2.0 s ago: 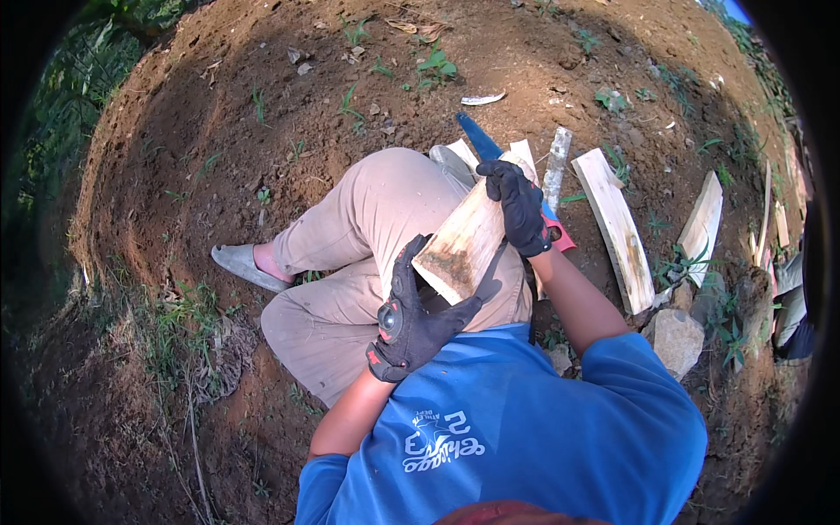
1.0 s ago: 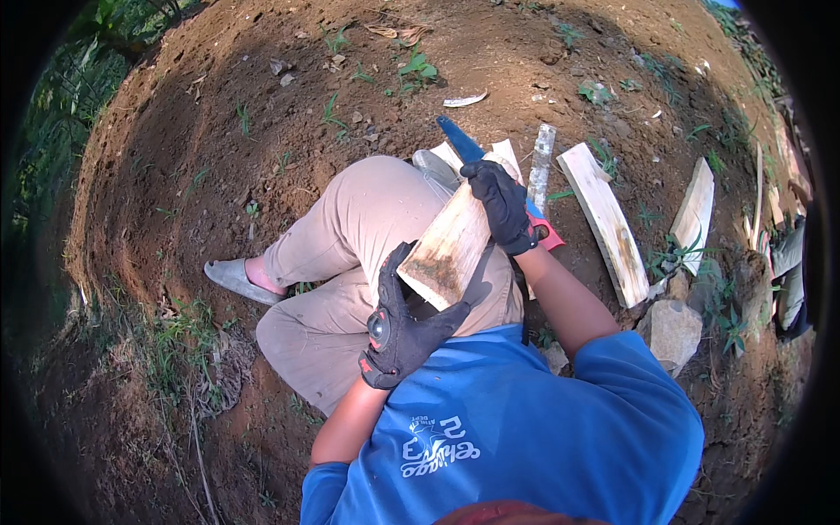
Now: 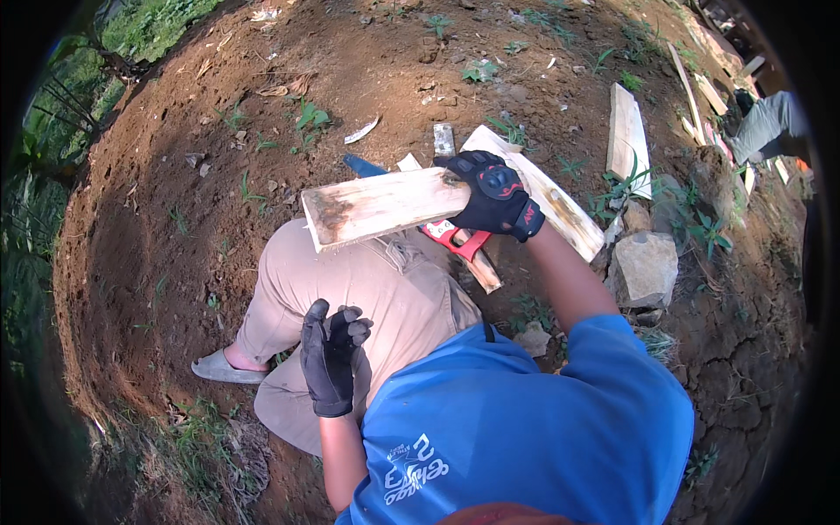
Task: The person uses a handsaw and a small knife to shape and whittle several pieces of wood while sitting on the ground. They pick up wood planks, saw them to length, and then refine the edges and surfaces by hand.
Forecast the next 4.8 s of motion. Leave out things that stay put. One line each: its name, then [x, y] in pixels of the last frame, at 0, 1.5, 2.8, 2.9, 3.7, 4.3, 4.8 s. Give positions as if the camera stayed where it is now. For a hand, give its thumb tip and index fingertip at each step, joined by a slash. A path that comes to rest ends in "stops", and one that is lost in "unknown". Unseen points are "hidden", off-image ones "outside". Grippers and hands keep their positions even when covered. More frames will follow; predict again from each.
pale wooden plank with a knot: [391, 206] [559, 136] [526, 166] [525, 168] [537, 184] stops
left hand: [315, 325]/[326, 305] [322, 319]/[329, 305] [331, 343]/[335, 332] [331, 344]/[335, 333] [321, 368]/[329, 360] [325, 401]/[328, 386] [323, 384]/[329, 374]
right hand: [450, 214]/[439, 160] [584, 179]/[587, 147] [529, 213]/[558, 175] [529, 213]/[557, 175] [426, 238]/[430, 208] [404, 233]/[397, 216] [407, 241]/[408, 233]

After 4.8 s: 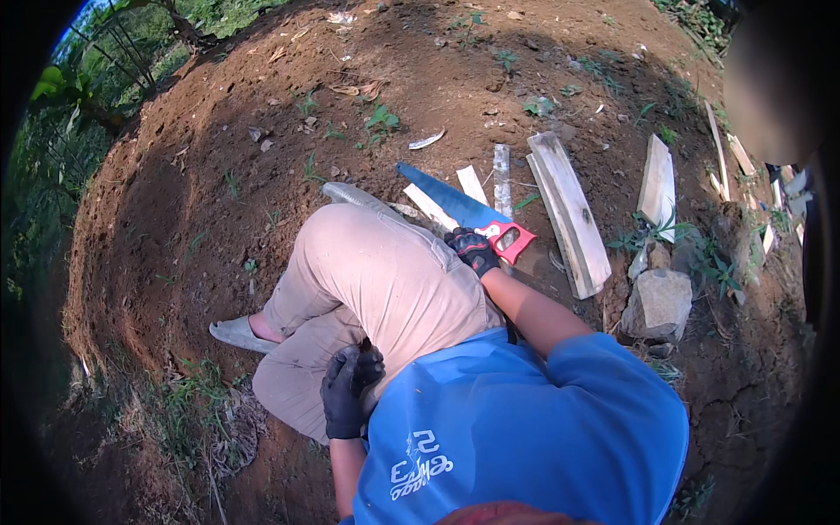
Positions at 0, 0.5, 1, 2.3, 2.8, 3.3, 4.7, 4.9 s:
wood slab with bark edge: [656, 181] [656, 181] [653, 177] [316, 282] [201, 281] [224, 258] [245, 270] [233, 279]
left hand: [353, 358]/[359, 351] [352, 329]/[358, 318] [358, 319]/[367, 312] [215, 304]/[204, 281] [166, 275]/[158, 266] [181, 268]/[173, 277] [180, 282]/[168, 270] [171, 268]/[160, 265]
right hand: [449, 248]/[450, 241] [611, 181]/[626, 176] [636, 191]/[656, 200] [413, 261]/[392, 291] [401, 253]/[398, 285] [392, 258]/[391, 289] stops

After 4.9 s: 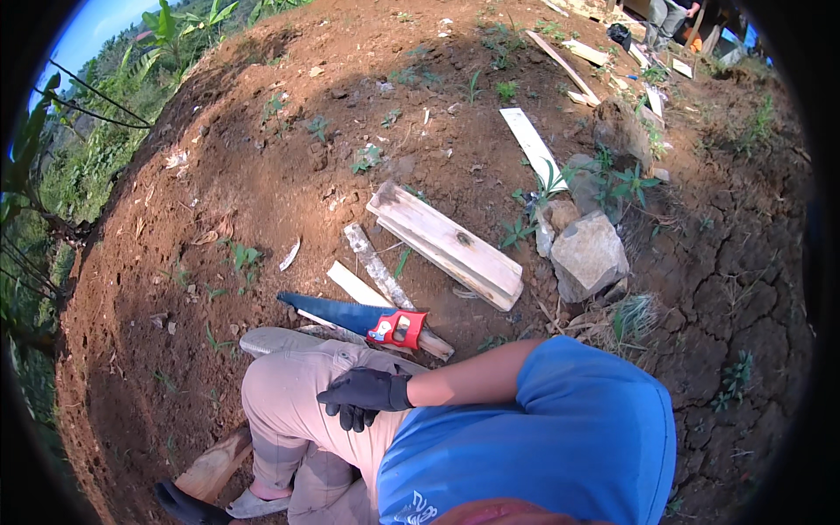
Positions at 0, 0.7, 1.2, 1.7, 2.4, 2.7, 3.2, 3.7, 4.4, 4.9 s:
wood slab with bark edge: [215, 466] [207, 443] [210, 443] [210, 448] [213, 454] [214, 452] [207, 448] [213, 460] stops
handsaw with red handle: [358, 319] [358, 319] [358, 319] [358, 319] [358, 319] [358, 319] [353, 317] [369, 312] [276, 466] [252, 464]
left hand: [164, 480]/[155, 479] [152, 423]/[145, 426] [161, 418]/[152, 422] [157, 430]/[151, 431] [160, 445]/[156, 445] [161, 442]/[157, 443] [159, 458]/[154, 449] [162, 466]/[177, 462] [169, 464]/[177, 473] [172, 462]/[179, 472]
right hand: [321, 396]/[335, 413] [323, 398]/[336, 414] [325, 398]/[336, 413] [405, 193]/[437, 146] [402, 332]/[401, 305] [432, 346]/[431, 312] [412, 348]/[399, 336] [402, 324]/[388, 297] [330, 466]/[305, 450] [297, 474]/[278, 463]

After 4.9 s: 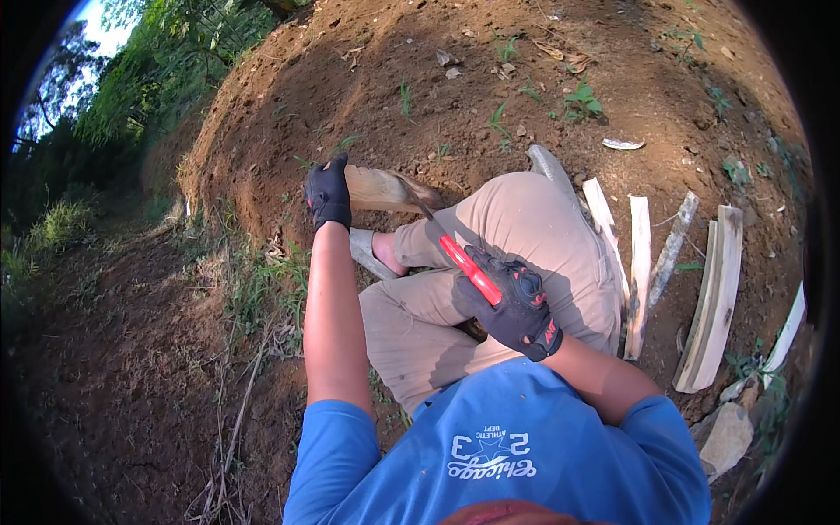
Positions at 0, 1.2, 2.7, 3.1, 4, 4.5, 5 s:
wood slab with bark edge: [383, 190] [382, 213] [520, 262] [529, 237] [528, 230] [520, 227] [530, 229]
handsaw with red handle: [444, 239] [474, 220] [627, 244] stops
left hand: [345, 155]/[337, 167] [337, 198]/[335, 196] [478, 354]/[468, 317] [528, 320]/[495, 268] [517, 301]/[505, 263] stops
right hand: [466, 290]/[465, 264] [519, 277]/[523, 240] [546, 211]/[590, 171] [535, 228]/[572, 178] [552, 213]/[563, 192] [551, 209]/[560, 190] [551, 200]/[562, 197]

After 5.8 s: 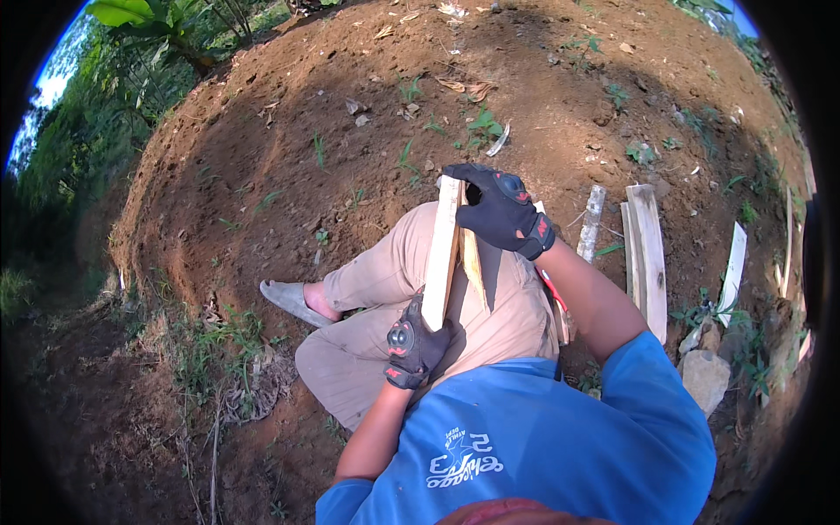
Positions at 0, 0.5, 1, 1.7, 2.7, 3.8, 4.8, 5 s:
wood slab with bark edge: [442, 253] [443, 254] [446, 262] [442, 262] [432, 259] [416, 266] [408, 278] [394, 274]
thin split piece of wood: [472, 256] [468, 254] [466, 271] [464, 276] [454, 250] [465, 236] [587, 202] [571, 209]
left hand: [448, 322]/[429, 292] [447, 324]/[426, 290] [447, 328]/[426, 296] [444, 335]/[430, 302] [442, 322]/[431, 302] [424, 326]/[417, 295] [409, 320]/[412, 304] [398, 326]/[400, 302]
right hand: [461, 213]/[449, 175] [474, 182]/[467, 170] [472, 201]/[477, 193] [466, 236]/[470, 208] [433, 258]/[453, 245] [441, 233]/[443, 228] [575, 188]/[578, 189] [589, 208]/[615, 180]

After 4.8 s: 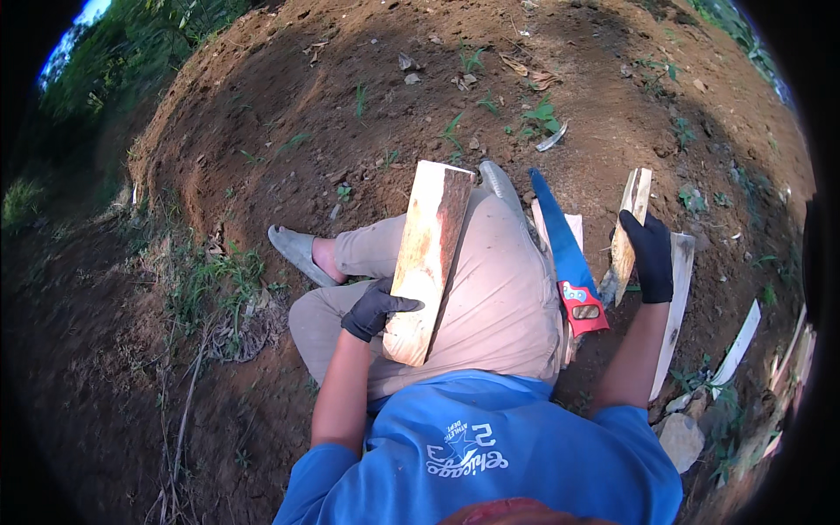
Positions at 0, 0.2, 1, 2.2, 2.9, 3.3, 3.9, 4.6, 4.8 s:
wood slab with bark edge: [427, 260] [414, 255] [414, 288] [290, 202] [296, 222] [290, 210] [283, 233] [290, 229] [290, 214]
handsaw with red handle: [567, 255] [567, 255] [567, 255] [561, 251] [560, 249] [567, 257] [565, 257] [294, 266] [159, 318]
thin split piece of wood: [629, 234] [598, 242] stops
left hand: [417, 305]/[424, 287] [405, 310]/[413, 284] [383, 318]/[408, 300] [295, 193]/[273, 183] [309, 225]/[289, 218] [280, 210]/[257, 198] [255, 211]/[238, 191] [236, 207]/[257, 209] [243, 197]/[263, 197]
right hand: [624, 220]/[626, 219] [630, 242]/[663, 223] [418, 255]/[407, 230] [572, 298]/[572, 279] [569, 283]/[575, 261] [578, 324]/[583, 300] [581, 318]/[586, 296] [448, 275]/[446, 230] [326, 282]/[317, 250]

